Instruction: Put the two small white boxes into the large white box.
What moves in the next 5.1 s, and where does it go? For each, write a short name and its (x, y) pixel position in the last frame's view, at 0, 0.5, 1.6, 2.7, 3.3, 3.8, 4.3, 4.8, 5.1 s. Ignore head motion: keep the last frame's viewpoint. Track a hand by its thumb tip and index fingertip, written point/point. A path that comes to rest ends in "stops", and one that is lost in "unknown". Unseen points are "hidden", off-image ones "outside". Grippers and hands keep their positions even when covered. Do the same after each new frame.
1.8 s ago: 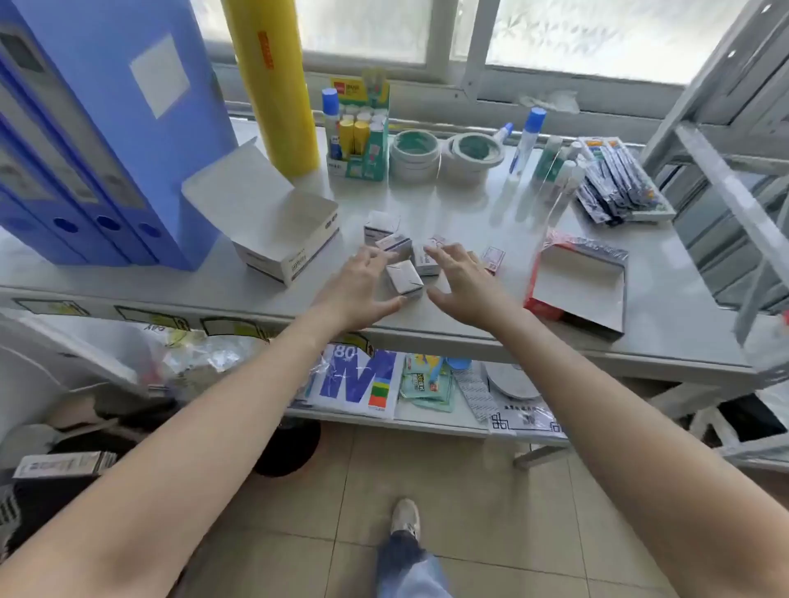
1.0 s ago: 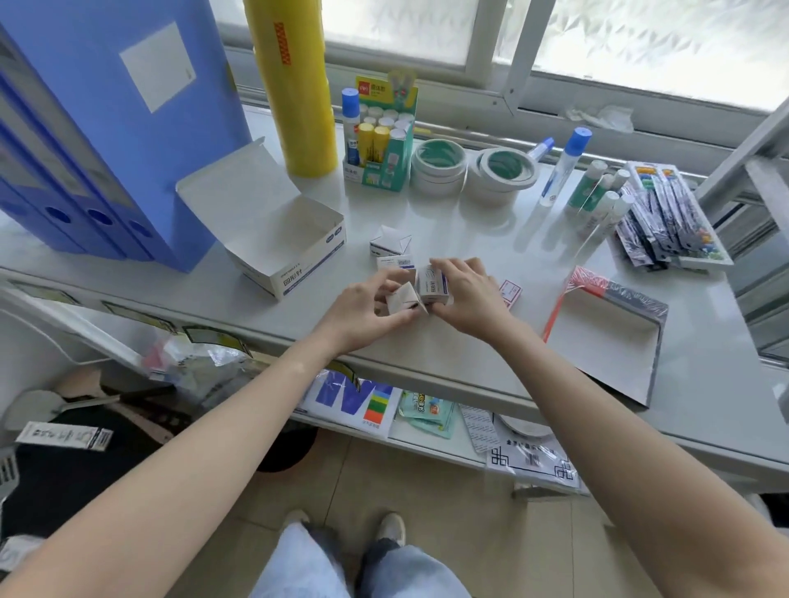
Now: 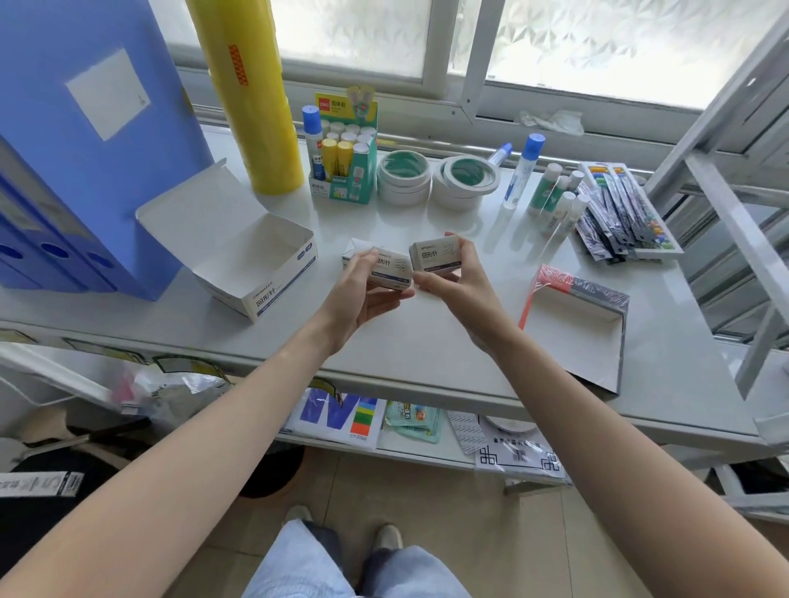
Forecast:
large white box with lid: (253, 259) (253, 259) (255, 243) (295, 266) stops
small white box: (390, 269) (399, 280) (334, 248) (266, 276) (260, 274) (255, 271) (257, 275) stops
small white box: (435, 254) (410, 257) (338, 228) (265, 259) (279, 253) (278, 259) (272, 257) (261, 255) (261, 256)
left hand: (374, 252)/(395, 259) (377, 235)/(421, 258) (271, 280)/(277, 247) (261, 291)/(246, 257) (268, 285)/(253, 263) (267, 280)/(262, 264) (261, 278)/(262, 260) (263, 279)/(265, 255) (260, 278)/(266, 255)
right hand: (413, 274)/(437, 238) (383, 274)/(416, 248) (329, 255)/(344, 234) (264, 279)/(277, 262) (281, 275)/(282, 250) (265, 285)/(281, 256) (264, 273)/(273, 246) (278, 267)/(279, 246) (281, 269)/(277, 247)

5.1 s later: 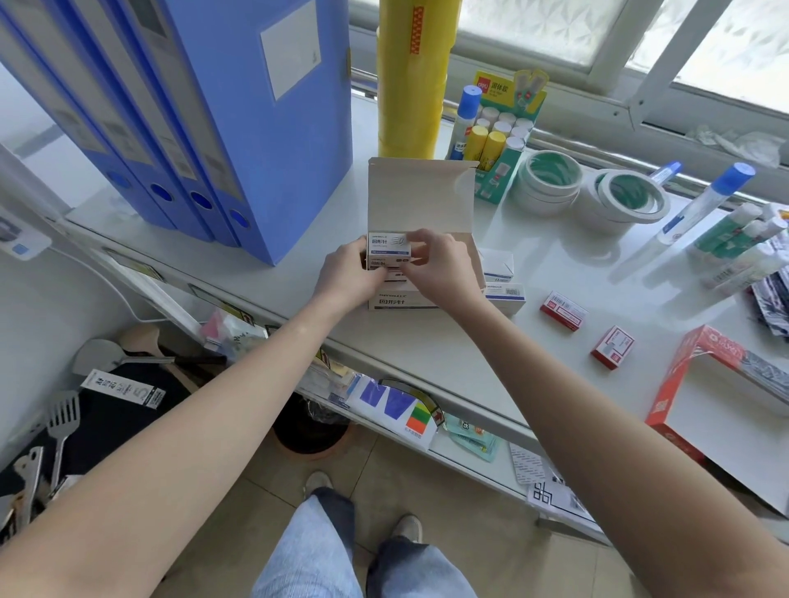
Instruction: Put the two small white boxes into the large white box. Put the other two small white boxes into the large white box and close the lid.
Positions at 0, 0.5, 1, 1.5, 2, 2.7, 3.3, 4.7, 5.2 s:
small white box: (497, 264) (497, 264) (497, 264) (501, 279) (547, 282) (546, 277) hidden (552, 266) (515, 259)
small white box: (505, 297) (505, 297) (505, 297) (524, 305) (593, 297) (603, 279) (585, 291) (636, 262) (572, 264)
left hand: (382, 269)/(390, 244) (389, 263)/(355, 215) (473, 282)/(481, 242) (501, 295)/(503, 259) (578, 303)/(554, 254) (568, 264)/(550, 260) (568, 251)/(567, 222) (536, 291)/(546, 248) (522, 291)/(525, 231)
right hand: (405, 264)/(404, 238) (428, 260)/(417, 238) (520, 270)/(503, 252) (531, 313)/(525, 293) (587, 311)/(586, 282) (545, 289)/(599, 276) (555, 310)/(563, 260) (595, 262)/(606, 253) (529, 286)/(540, 239)

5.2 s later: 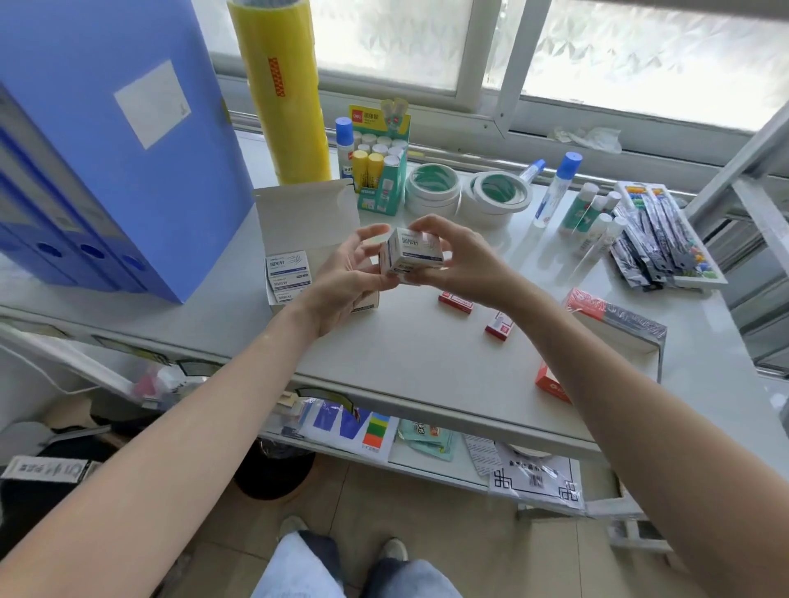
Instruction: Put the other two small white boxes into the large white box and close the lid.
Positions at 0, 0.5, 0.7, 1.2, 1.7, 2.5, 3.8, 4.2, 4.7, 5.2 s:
large white box with lid: (316, 259) (316, 259) (316, 259) (317, 271) (318, 274) (324, 273) (324, 269) (326, 273) (327, 281) (327, 280)
small white box: (387, 256) (355, 265) (335, 267) (331, 276) (324, 279) (328, 272) (327, 272) (330, 269) hidden hidden
small white box: (417, 249) (365, 247) (343, 246) (332, 255) (323, 261) (327, 255) (325, 252) (329, 253) hidden hidden
left hand: (399, 283)/(394, 231) (356, 242)/(334, 226) (337, 240)/(320, 224) (285, 254)/(259, 222) (301, 297)/(275, 249) (305, 297)/(287, 259) (306, 276)/(290, 246) (285, 264)/(276, 242) (291, 292)/(277, 259) (288, 290)/(277, 269)
right hand: (402, 277)/(406, 236) (355, 273)/(351, 242) (338, 276)/(328, 218) (337, 279)/(333, 255) (334, 280)/(326, 245) (357, 264)/(347, 237) (339, 267)/(346, 252) (365, 251)/(365, 253) (377, 265)/(367, 224) (376, 260)/(365, 251)

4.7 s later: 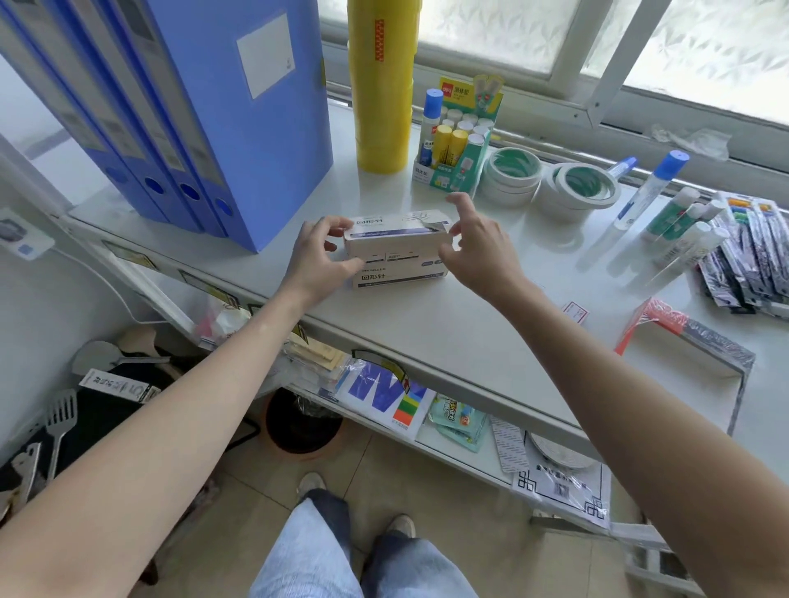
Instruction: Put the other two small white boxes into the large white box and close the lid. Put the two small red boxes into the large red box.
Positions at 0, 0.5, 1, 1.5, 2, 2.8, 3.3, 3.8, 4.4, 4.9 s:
large white box with lid: (397, 250) (396, 249) (396, 247) (397, 246) (372, 224) (372, 218) (359, 216) stops
small red box: (525, 288) (525, 288) (525, 288) (525, 288) (525, 288) (525, 288) (525, 288) (528, 291) (541, 285) (594, 301)
small red box: (574, 313) (574, 313) (574, 313) (574, 313) (574, 313) (574, 313) (572, 315) (570, 316) (581, 291) (651, 306)
left hand: (363, 255)/(354, 222) (361, 253)/(353, 231) (385, 277)/(371, 231) (383, 254)/(369, 246) (354, 214)/(352, 212) (359, 204)/(337, 164) (495, 274)/(494, 224) (519, 303)/(528, 269) (539, 266)/(536, 281) (595, 283)/(595, 303)
right hand: (451, 241)/(447, 199) (450, 236)/(439, 226) (438, 267)/(427, 227) (429, 259)/(438, 241) (390, 240)/(401, 222) (405, 244)/(441, 222) (546, 295)/(579, 272) (561, 305)/(592, 308) (586, 307)/(586, 284) (627, 314)/(631, 292)

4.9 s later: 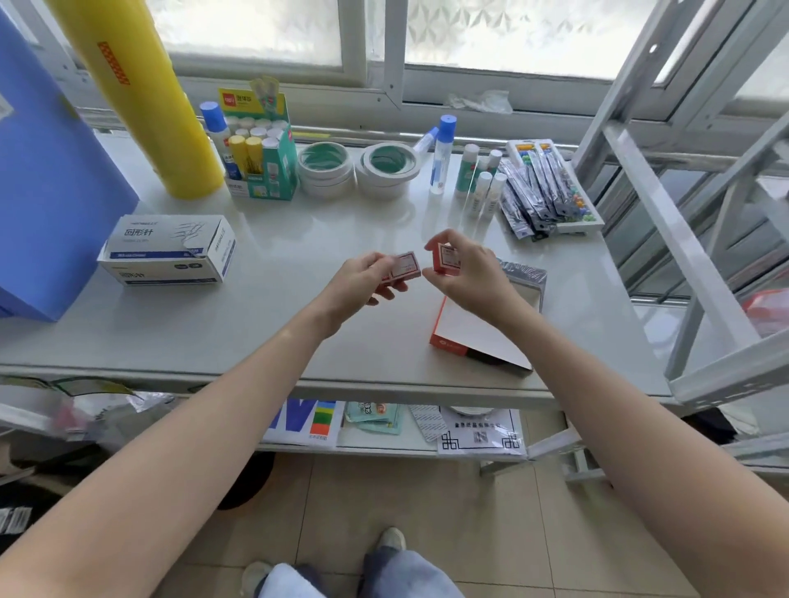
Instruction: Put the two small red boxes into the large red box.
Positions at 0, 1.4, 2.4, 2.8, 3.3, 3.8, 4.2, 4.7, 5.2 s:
small red box: (401, 268) (467, 283) (445, 286) stops
small red box: (446, 258) (502, 287) (477, 290) (489, 278) (492, 284) (489, 282) (487, 281) (480, 284) (480, 284)
large red open box: (489, 317) (485, 311) (470, 311) (477, 312) (475, 312) (473, 310) (473, 310) (473, 308) (443, 299)
left hand: (393, 252)/(405, 269) (447, 293)/(448, 258) (436, 298)/(426, 265) (474, 288)/(468, 263) (460, 303)/(435, 243) (461, 302)/(438, 249) (459, 298)/(438, 251) (442, 301)/(415, 250) (408, 305)/(417, 277)
right hand: (427, 270)/(427, 251) (479, 290)/(491, 284) (471, 301)/(473, 284) (469, 296)/(478, 275) (488, 292)/(489, 270) (474, 296)/(486, 285) (473, 291)/(483, 284) (504, 289)/(521, 262) (483, 300)/(478, 295)

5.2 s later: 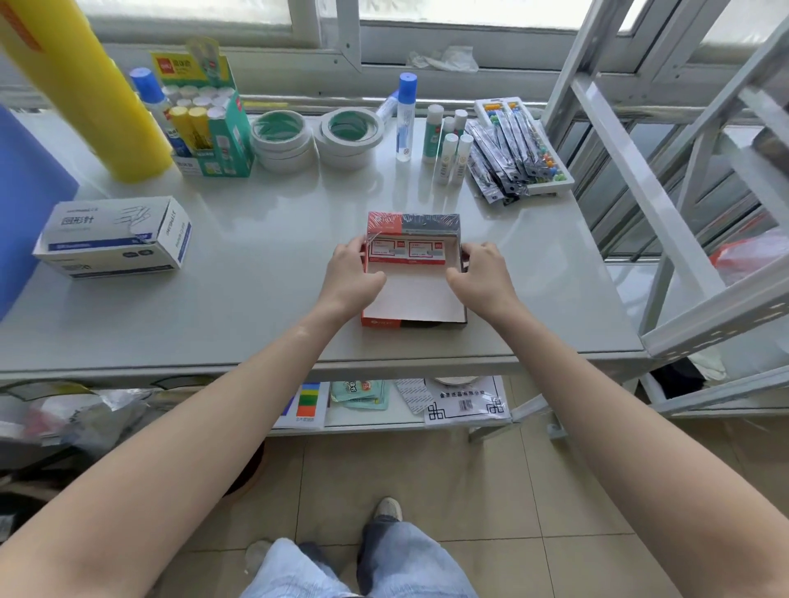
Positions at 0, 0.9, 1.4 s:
large red open box: (414, 270) (275, 261) (271, 261)
left hand: (379, 279)/(387, 249) (242, 276)/(233, 227) (244, 276)/(222, 218)
right hand: (455, 268)/(451, 264) (312, 256)/(307, 243) (304, 259)/(308, 220)

